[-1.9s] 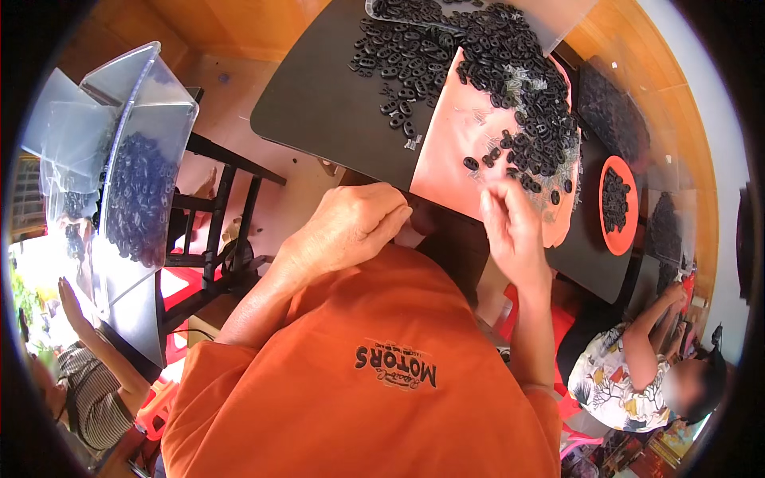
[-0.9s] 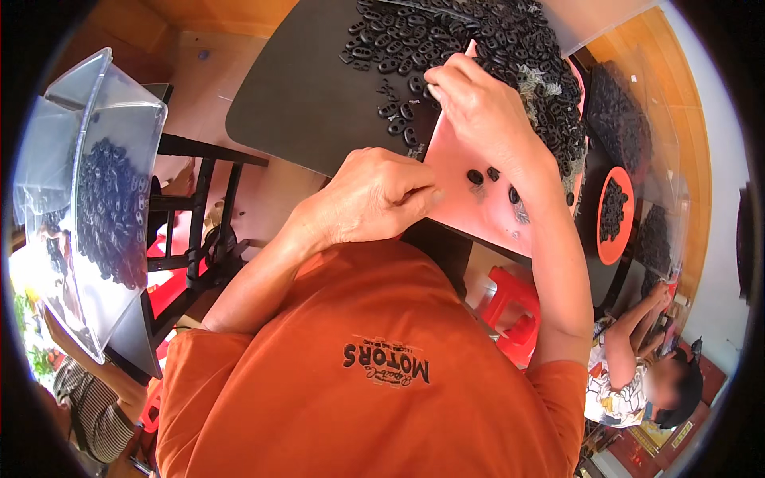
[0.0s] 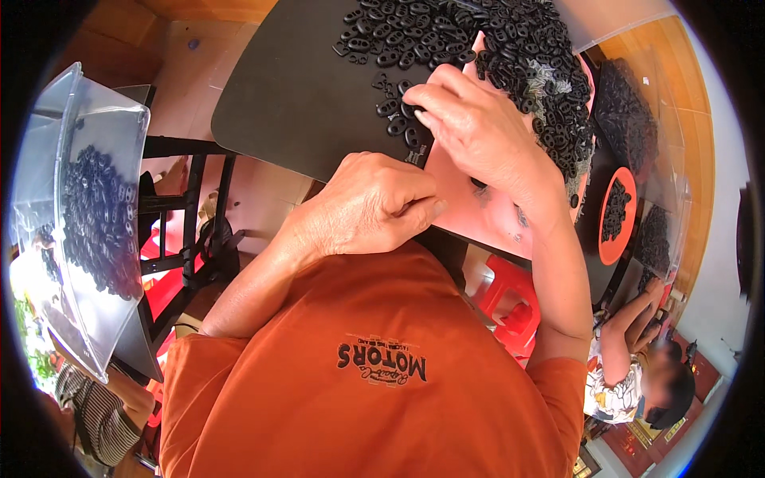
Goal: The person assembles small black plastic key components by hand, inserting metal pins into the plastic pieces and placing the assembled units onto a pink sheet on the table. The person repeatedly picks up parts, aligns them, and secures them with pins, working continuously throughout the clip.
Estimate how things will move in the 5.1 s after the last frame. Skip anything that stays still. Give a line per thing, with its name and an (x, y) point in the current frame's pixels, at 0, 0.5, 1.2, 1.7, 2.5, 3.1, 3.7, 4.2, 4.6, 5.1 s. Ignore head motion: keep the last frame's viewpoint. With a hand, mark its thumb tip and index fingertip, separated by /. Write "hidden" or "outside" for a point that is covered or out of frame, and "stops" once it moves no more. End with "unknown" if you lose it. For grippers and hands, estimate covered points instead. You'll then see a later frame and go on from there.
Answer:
left hand: (430, 205)/(413, 204) (427, 205)/(413, 206) (428, 187)/(415, 191) (492, 176)/(510, 155) (497, 178)/(496, 183) (437, 105)/(430, 99) (412, 96)/(400, 101) (431, 142)/(428, 140) (382, 47)/(389, 27) (382, 42)/(385, 4)
right hand: (433, 109)/(424, 101) (410, 115)/(413, 107) (446, 97)/(447, 92) (506, 181)/(501, 186) (514, 189)/(521, 193) (534, 157)/(536, 153) (457, 59)/(458, 42) (440, 48)/(443, 39) (407, 38)/(414, 16) (431, 49)/(441, 18)

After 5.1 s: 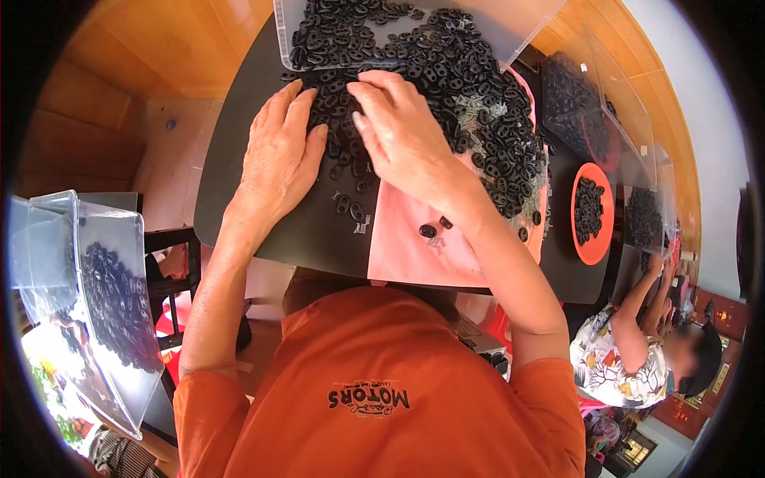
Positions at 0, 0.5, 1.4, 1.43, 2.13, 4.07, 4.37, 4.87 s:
left hand: (315, 126)/(310, 89) (348, 141)/(348, 106) (391, 121)/(393, 99) (392, 112)/(393, 94) (402, 123)/(407, 91) (377, 194)/(408, 177) (376, 160)/(411, 146) (357, 190)/(382, 172)
right hand: (357, 121)/(356, 90) (425, 43)/(431, 23) (422, 14)/(434, 14) (419, 14)/(432, 14) (406, 46)/(409, 29) (461, 188)/(455, 165) (461, 161)/(455, 145) (454, 170)/(450, 156)

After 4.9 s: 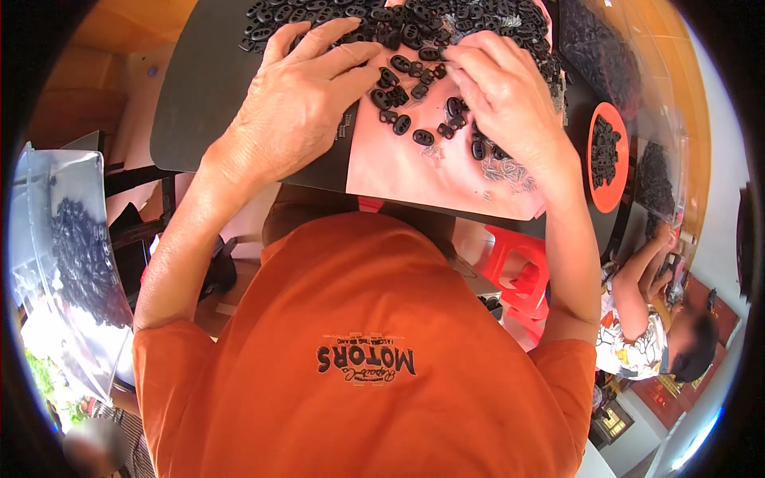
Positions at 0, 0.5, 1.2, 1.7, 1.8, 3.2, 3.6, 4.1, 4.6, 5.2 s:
black plastic cord-lock plunger: hidden hidden (449, 110) (451, 78) (450, 78) (423, 89) (416, 116) (407, 155) (396, 138) (379, 138)
left hand: (339, 86)/(370, 67) (392, 167)/(427, 141) (433, 116)/(433, 107) (434, 95)/(439, 91) (435, 84)/(440, 81) (418, 84)/(425, 97) (421, 194)/(427, 164) (404, 161)/(412, 148) (392, 141)/(404, 130) (378, 145)/(387, 123)
right hand: (460, 73)/(455, 57) (435, 74)/(434, 64) (459, 127)/(476, 116) (449, 94)/(473, 98) (449, 79)/(475, 84) (561, 254)/(551, 253) (493, 265)/(473, 247) (532, 293)/(519, 298) (553, 317)/(534, 320) (551, 338)/(536, 337)

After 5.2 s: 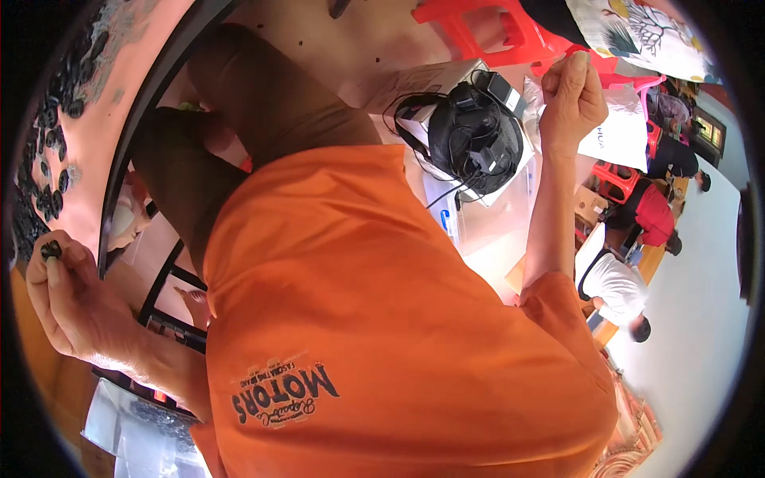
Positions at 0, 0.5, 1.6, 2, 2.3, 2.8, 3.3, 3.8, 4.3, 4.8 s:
black plastic cord-lock plunger: (51, 250) (37, 246) (43, 275) (52, 272) (66, 275) (78, 274) (64, 236) (65, 229) (66, 213) (68, 214)
left hand: (49, 262)/(47, 235) (43, 260)/(38, 233) (56, 288)/(48, 264) (54, 286)/(49, 263) (65, 289)/(66, 275) (79, 288)/(84, 281) (71, 251)/(67, 242) (71, 245)/(71, 245) (72, 229)/(75, 227) (73, 230)/(77, 230)
right hand: (579, 57)/(557, 73) (527, 117)/(524, 119) (490, 133)/(503, 129) (548, 122)/(554, 118) outside unknown

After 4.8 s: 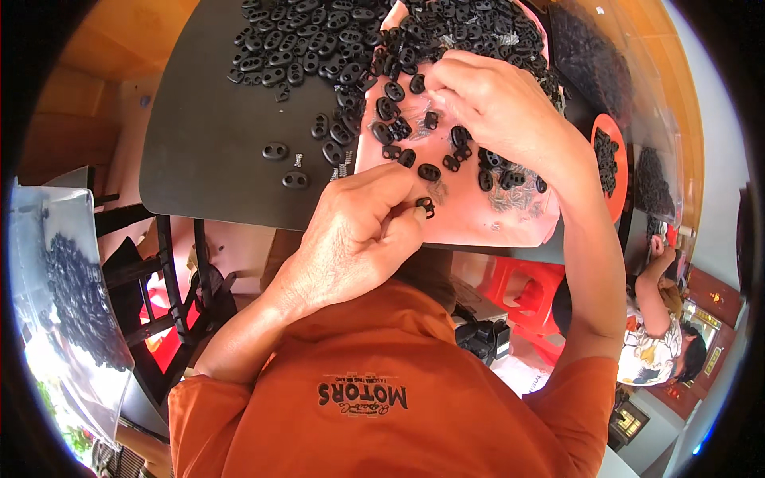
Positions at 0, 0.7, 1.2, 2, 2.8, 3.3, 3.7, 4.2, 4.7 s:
black plastic cord-lock plunger: (426, 207) (419, 195) (425, 177) (427, 177) (425, 182) (430, 184) (422, 199) stops
black oval cord-lock housing: hidden hidden hidden hidden hidden hidden hidden (411, 78) (424, 93)
small metal spring: hidden hidden hidden hidden (433, 176) (432, 182) (437, 188) (442, 195) (441, 196)
left hand: (406, 211)/(402, 213) (406, 193)/(411, 200) (415, 186)/(417, 187) (422, 185)/(424, 183) (422, 185)/(423, 190) (418, 192)/(420, 195) (417, 202)/(411, 213) (417, 199)/(407, 213) (411, 203)/(403, 212)
right hand: (447, 89)/(445, 81) (457, 107)/(453, 100) (462, 155)/(461, 162) (445, 159)/(448, 174) (439, 170)/(441, 176) (445, 187)/(450, 187) (442, 198)/(450, 201) (430, 77)/(437, 73) (439, 89)/(442, 83)

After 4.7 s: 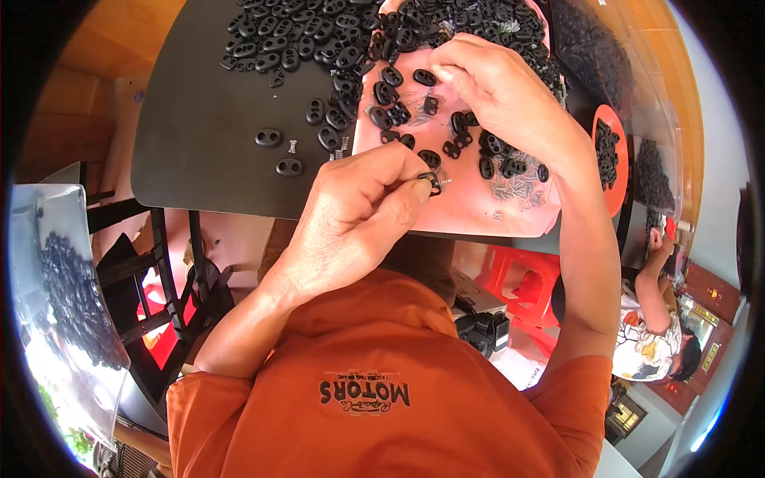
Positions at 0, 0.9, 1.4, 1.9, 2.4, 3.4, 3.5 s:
black plastic cord-lock plunger: (429, 183) (429, 166) (434, 172) (435, 174) (435, 172) (439, 192) (440, 193)
black oval cord-lock housing: (424, 78) (463, 144) (459, 167) (450, 172) (446, 169) (448, 190) (448, 192)
small metal spring: (443, 182) (437, 162) hidden hidden hidden hidden hidden
left hand: (412, 189)/(404, 198) (412, 167)/(421, 174) (423, 177)/(426, 181) (426, 179)/(429, 186) (430, 175)/(432, 179) (421, 177)/(421, 201) (420, 178)/(420, 202)
right hand: (441, 73)/(443, 67) (470, 138)/(480, 160) (466, 163)/(462, 171) (451, 161)/(454, 173) (446, 158)/(450, 164) (433, 205)/(459, 180) (431, 206)/(460, 183)

